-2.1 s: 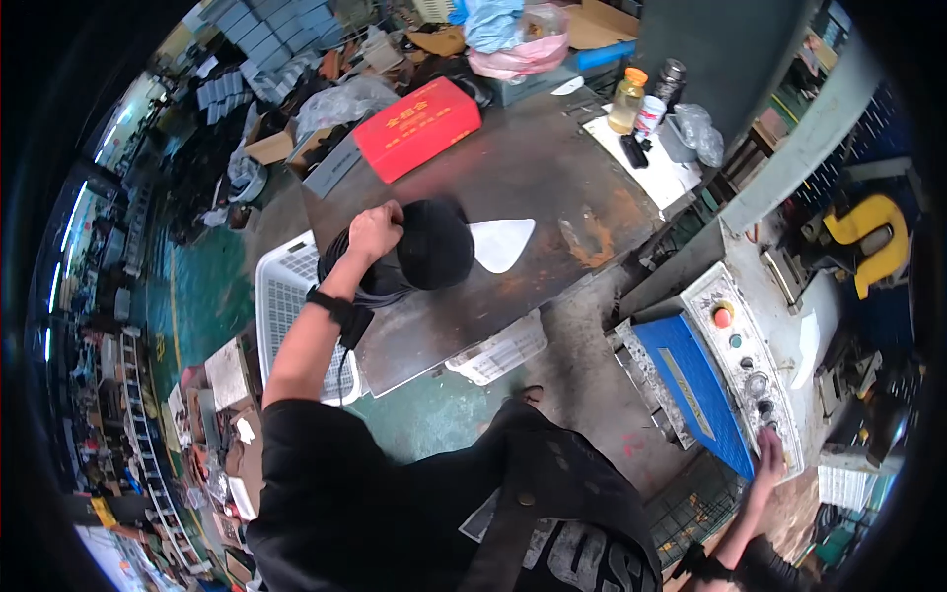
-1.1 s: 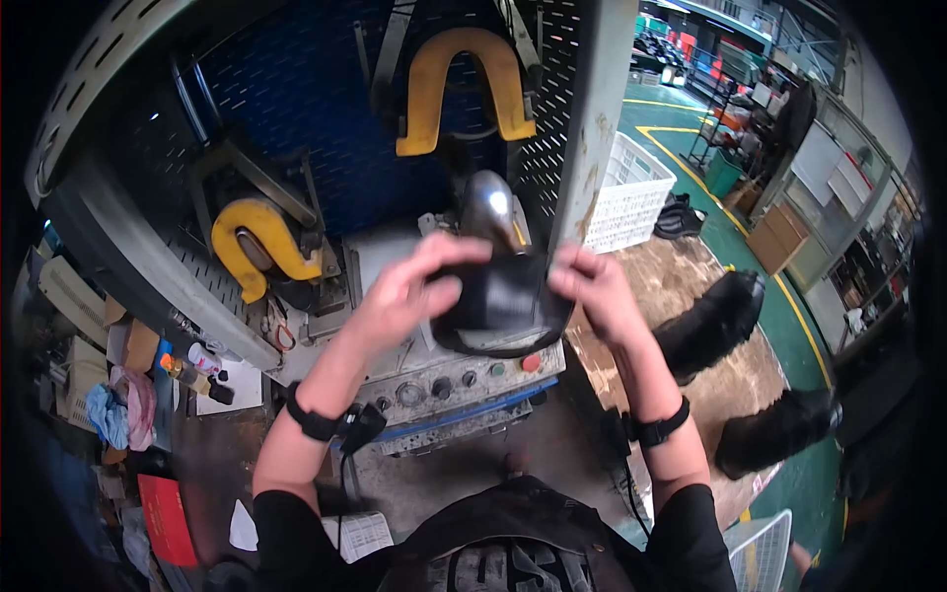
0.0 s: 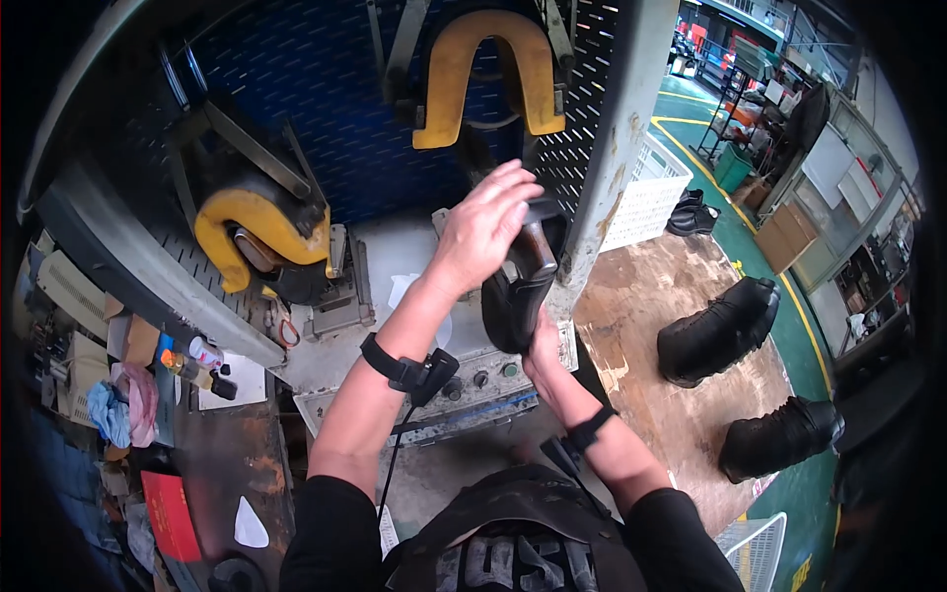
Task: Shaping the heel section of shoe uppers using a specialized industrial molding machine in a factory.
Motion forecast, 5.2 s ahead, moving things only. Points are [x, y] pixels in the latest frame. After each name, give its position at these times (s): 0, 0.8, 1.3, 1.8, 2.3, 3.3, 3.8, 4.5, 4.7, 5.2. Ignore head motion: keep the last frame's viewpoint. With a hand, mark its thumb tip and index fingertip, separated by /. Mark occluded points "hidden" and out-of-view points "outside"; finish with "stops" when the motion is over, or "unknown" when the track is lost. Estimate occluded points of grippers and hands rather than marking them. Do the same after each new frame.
black leather shoe upper: [515, 289] [548, 230] [525, 195] [494, 217] stops
black leather shoe upper: [293, 275] [293, 275] [283, 288] [404, 422] [586, 381] [733, 321] stops
black leather shoe upper: hidden hidden hidden hidden hidden hidden outside [250, 576] [243, 569] [240, 564]
stack of black shoe uppers: [237, 577] [237, 577] [237, 577] [237, 577] [237, 577] [237, 577] [237, 577] [259, 588] [260, 585] [261, 581]
left hand: [524, 206]/[532, 192] [417, 376]/[423, 365] [241, 321]/[232, 307] [407, 488]/[419, 466] [537, 485]/[553, 465] [710, 342]/[717, 321] [323, 580]/[308, 574] outside outside outside
right hand: [541, 300]/[524, 297] [531, 247]/[527, 248] [512, 227]/[505, 231] [452, 387]/[420, 407] [614, 398]/[592, 382] [694, 412]/[683, 404] [519, 450]/[511, 448] [338, 530]/[339, 527] [280, 566]/[279, 561] [244, 565]/[248, 560]

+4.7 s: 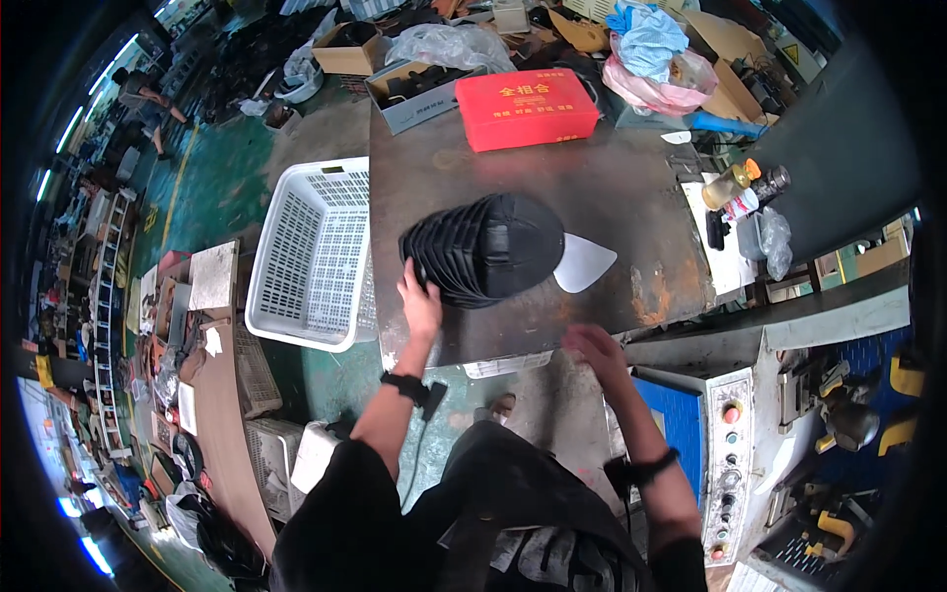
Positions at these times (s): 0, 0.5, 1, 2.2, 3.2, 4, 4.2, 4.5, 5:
black leather shoe upper: [518, 243] [548, 256] [595, 263] [831, 436] [837, 440] [809, 401] [805, 396] [796, 385] [815, 391]
stack of black shoe uppers: [479, 250] [500, 265] [514, 261] [534, 268] stops
left hand: [431, 284]/[408, 258] [463, 312]/[435, 284] [477, 291]/[458, 261] [881, 406]/[874, 419] [854, 437]/[863, 439] [706, 422]/[707, 421] [693, 417]/[694, 417] [661, 426]/[665, 420] [663, 447]/[664, 444]
right hand: [578, 340]/[573, 327] [545, 262]/[540, 256] [581, 279]/[574, 275] [856, 435]/[855, 423] [789, 421]/[787, 416] [806, 370]/[804, 361] [801, 354]/[799, 346] [786, 387]/[789, 378] [802, 419]/[793, 418]

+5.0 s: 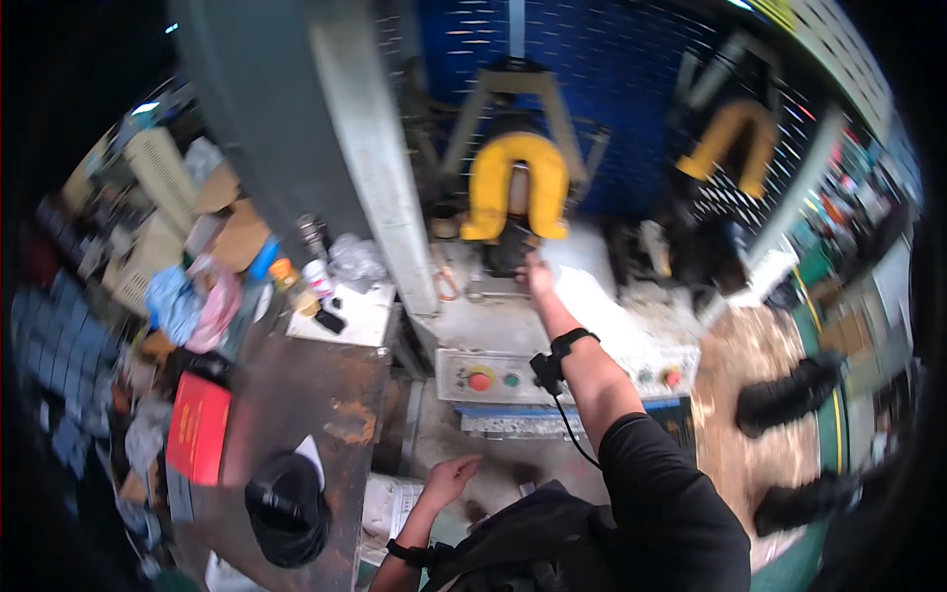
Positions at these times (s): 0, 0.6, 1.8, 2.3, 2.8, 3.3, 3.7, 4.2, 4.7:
black leather shoe upper: [713, 249] [713, 249] [832, 404] [834, 384] [817, 384] stops
black leather shoe upper: [287, 496] [287, 496] [287, 496] [287, 496] [287, 496] [287, 496] [286, 482] [575, 469] [718, 282]
left hand: [489, 460]/[492, 453] [689, 295]/[682, 274] [778, 450]/[793, 447] [839, 371]/[850, 368] [760, 422]/[767, 413] [372, 495]/[373, 485] [261, 516]/[263, 510] [556, 453]/[562, 435] [738, 181]/[732, 193]
right hand: [556, 250]/[553, 261] [674, 442]/[665, 440] [817, 443]/[814, 418] [844, 417]/[842, 407] [828, 361]/[838, 350] [808, 325]/[812, 316] [715, 338]/[711, 325] [594, 454]/[590, 433] [749, 215]/[741, 219]

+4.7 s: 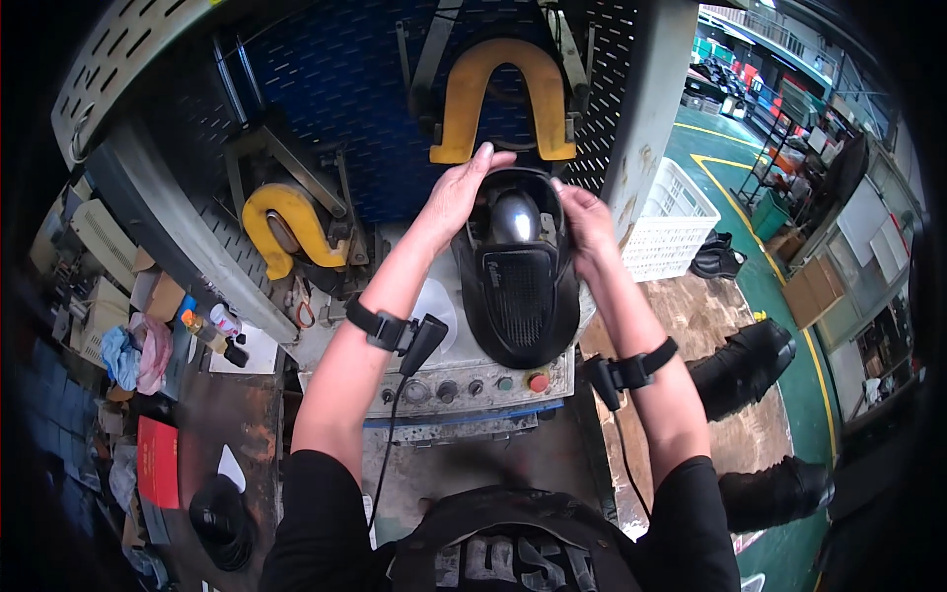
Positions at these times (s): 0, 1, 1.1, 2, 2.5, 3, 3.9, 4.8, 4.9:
black leather shoe upper: [318, 274] [318, 274] [318, 274] [318, 274] [345, 401] [486, 412] [796, 494] hidden hidden
black leather shoe upper: [518, 278] [554, 268] [548, 270] [553, 220] [502, 241] stops
left hand: [491, 156]/[514, 169] [549, 247]/[561, 221] [542, 249]/[555, 223] [279, 305]/[280, 296] [306, 402]/[310, 382] [454, 502]/[469, 485] [822, 477]/[836, 469] [284, 531]/[282, 519] [269, 535]/[266, 522]
right hand: [554, 186]/[548, 195] [539, 307]/[526, 310] [537, 305]/[524, 309] [544, 257]/[536, 264] [498, 304]/[479, 319] [518, 429]/[501, 417] [738, 582]/[739, 566] [567, 475]/[557, 467] [550, 476]/[541, 467]

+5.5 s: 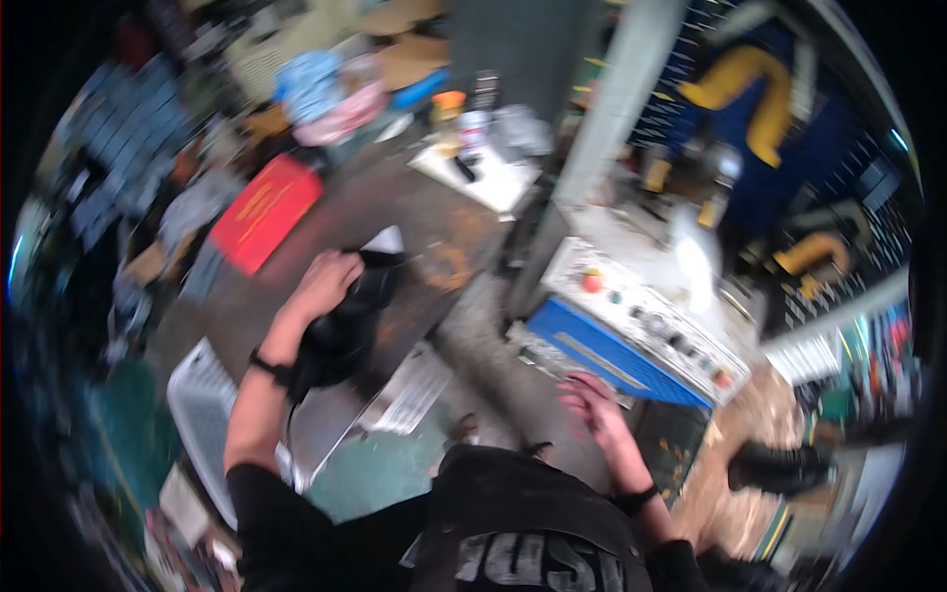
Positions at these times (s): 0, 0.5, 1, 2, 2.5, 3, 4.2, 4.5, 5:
black leather shoe upper: [784, 274] [784, 274] [784, 274] [784, 274] [784, 274] [784, 274] [784, 274] [751, 430] [800, 423]
black leather shoe upper: [363, 289] [632, 329] [695, 216] [698, 191] [686, 187] [687, 168] [678, 186] stops
left hand: [359, 273]/[357, 276] [642, 298]/[654, 289] [724, 115]/[718, 131] [711, 191]/[720, 182] [596, 266]/[601, 269] [570, 285]/[577, 290] [785, 287]/[781, 289] [763, 401]/[775, 401] [756, 465]/[774, 454]
right hand: [579, 386]/[571, 375] [665, 328]/[660, 327] [723, 165]/[713, 167] [664, 219]/[663, 217] [668, 228]/[678, 230] [672, 187]/[677, 195] [745, 413]/[740, 409] [778, 416]/[756, 405] [794, 450]/[804, 428]

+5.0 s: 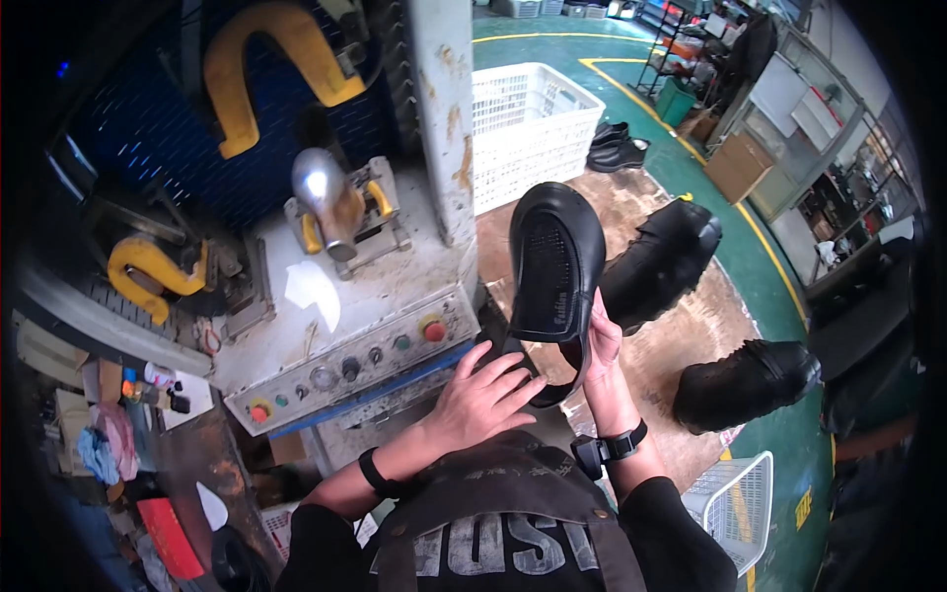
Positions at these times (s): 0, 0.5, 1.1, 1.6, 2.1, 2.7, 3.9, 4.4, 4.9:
black leather shoe upper: [555, 289] [748, 239] [789, 382] [755, 371] stops
black leather shoe upper: [237, 556] hidden hidden hidden [235, 558] [202, 518] [361, 259] [366, 245] [417, 201]
left hand: [530, 413]/[540, 381] [671, 313]/[692, 306] [798, 366]/[817, 358] [531, 424]/[536, 421] [250, 558]/[245, 547] [210, 521]/[209, 516] [296, 155]/[323, 150] [316, 214]/[324, 186] [302, 332]/[307, 318]
right hand: [592, 318]/[581, 272] [770, 286]/[779, 253] [819, 381]/[833, 373] [796, 358]/[808, 348] [737, 288]/[746, 279] [396, 394]/[384, 383] [421, 257]/[397, 266] [406, 260]/[401, 267] [437, 255]/[441, 249]

